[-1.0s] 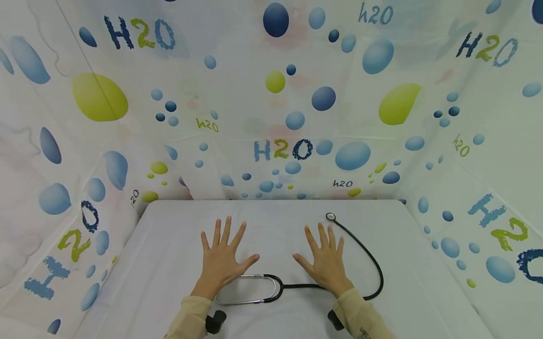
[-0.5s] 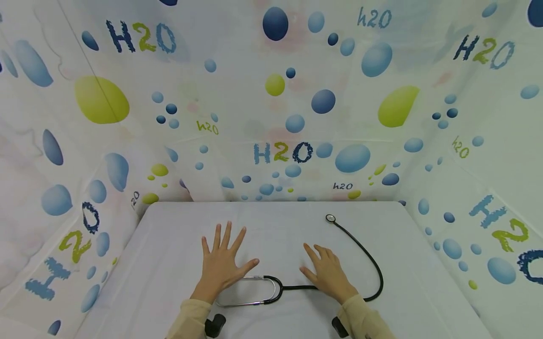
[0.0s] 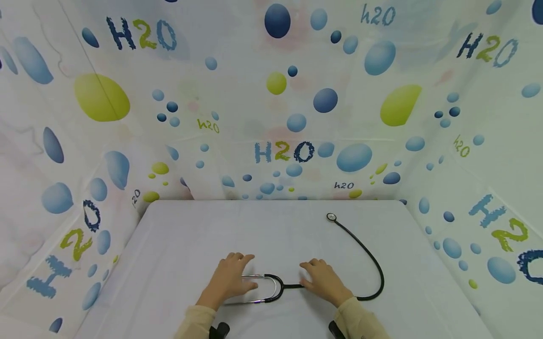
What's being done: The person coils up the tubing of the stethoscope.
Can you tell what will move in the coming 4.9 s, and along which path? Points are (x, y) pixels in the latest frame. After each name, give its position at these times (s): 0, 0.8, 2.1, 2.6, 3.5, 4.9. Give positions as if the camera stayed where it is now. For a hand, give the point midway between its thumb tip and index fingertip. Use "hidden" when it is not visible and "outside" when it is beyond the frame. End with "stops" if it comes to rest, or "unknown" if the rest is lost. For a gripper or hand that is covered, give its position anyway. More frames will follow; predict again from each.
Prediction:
black stethoscope: (287, 286) (286, 275) (287, 249) (285, 254) (287, 249) (285, 270)
left hand: (248, 270) (241, 284) (246, 258) (252, 259) (250, 259) (260, 266)
right hand: (294, 274) (297, 276) (294, 274) (285, 282) (298, 271) (265, 260)

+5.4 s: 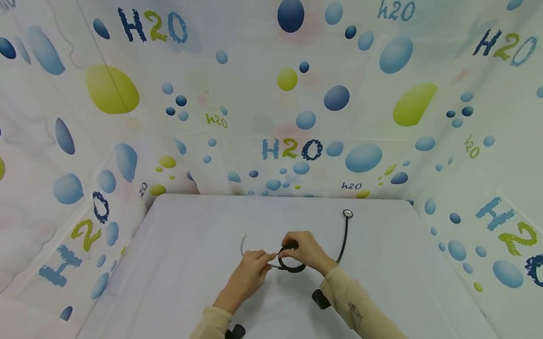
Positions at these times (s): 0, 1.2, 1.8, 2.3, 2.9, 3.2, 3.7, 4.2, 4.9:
black stethoscope: (294, 264) (295, 260) (292, 253) (286, 245) (287, 244) (284, 242) (282, 242) (285, 243) (282, 255)
left hand: (267, 262) (272, 261) (268, 257) (260, 250) (262, 249) (260, 248) (259, 247) (265, 251) (265, 258)
right hand: (273, 252) (282, 242) (297, 240) (300, 244) (288, 259) (280, 264) (277, 271) (268, 270) (280, 255)

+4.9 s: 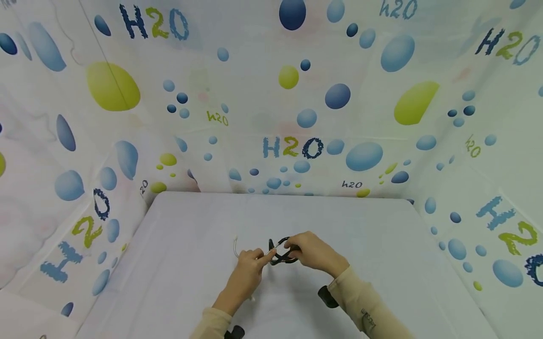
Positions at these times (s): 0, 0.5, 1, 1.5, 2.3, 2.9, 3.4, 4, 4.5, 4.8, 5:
black stethoscope: (283, 253) (287, 252) (283, 247) (283, 245) (289, 256) (293, 256) (295, 258) (296, 259) (295, 257) (294, 254) (293, 253)
left hand: (265, 256) (268, 256) (262, 250) (260, 250) (269, 258) (270, 260) (272, 260) (275, 262) (274, 262) (271, 258) (271, 256)
right hand: (280, 253) (284, 247) (285, 270) (298, 274) (276, 246) (278, 243) (280, 246) (282, 245) (289, 238) stops

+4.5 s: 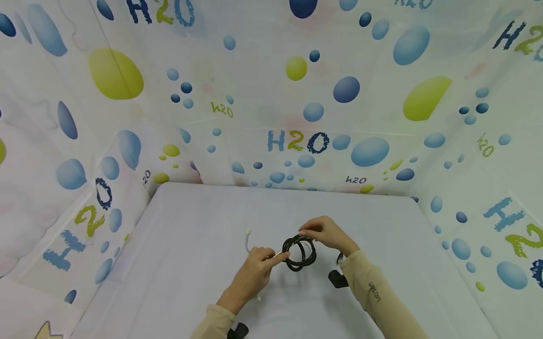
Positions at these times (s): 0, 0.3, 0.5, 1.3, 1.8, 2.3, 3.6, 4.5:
black stethoscope: (298, 253) (298, 250) (296, 249) (286, 243) (284, 240) (282, 240) (298, 259) (293, 252)
left hand: (277, 258) (274, 253) (274, 251) (265, 247) (262, 244) (260, 246) (278, 260) (273, 255)
right hand: (293, 234) (294, 233) (293, 237) (287, 264) (284, 273) (296, 278) (290, 244) (292, 237)

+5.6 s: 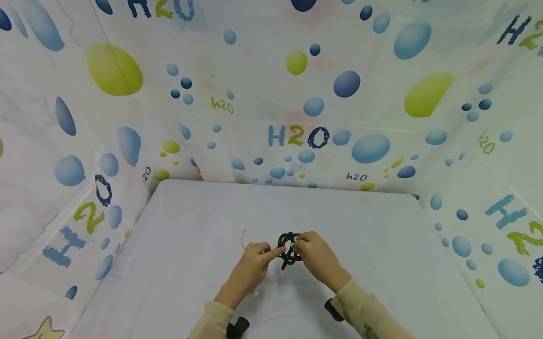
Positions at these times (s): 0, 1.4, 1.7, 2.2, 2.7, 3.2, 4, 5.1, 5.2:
black stethoscope: (288, 250) (290, 252) (289, 250) (290, 256) (289, 261) (290, 258) (289, 263) (285, 267) (284, 266)
left hand: (272, 253) (273, 254) (272, 254) (272, 257) (273, 257) (267, 262) (268, 264) (262, 268) (262, 268)
right hand: (287, 248) (289, 244) (293, 237) (292, 240) (298, 239) (300, 236) (293, 244) (296, 245) (291, 246)

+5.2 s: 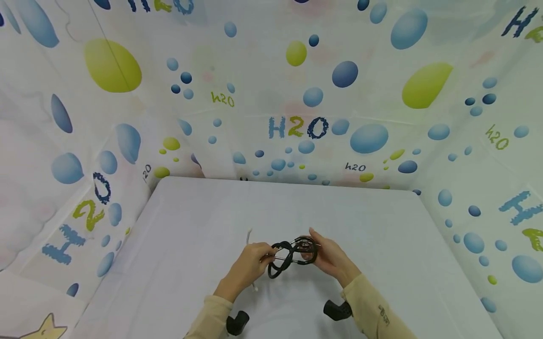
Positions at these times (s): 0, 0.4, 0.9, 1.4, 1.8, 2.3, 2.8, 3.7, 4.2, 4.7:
black stethoscope: (290, 254) (285, 253) (284, 251) (285, 252) (285, 253) (284, 255) (283, 257) (278, 239) (289, 245) (290, 252)
left hand: (270, 256) (267, 254) (265, 252) (265, 254) (266, 253) (266, 254) (266, 256) (252, 247) (264, 254) (267, 259)
right hand: (296, 235) (289, 237) (287, 238) (287, 237) (288, 235) (287, 244) (282, 249) (325, 261) (314, 252) (281, 239)

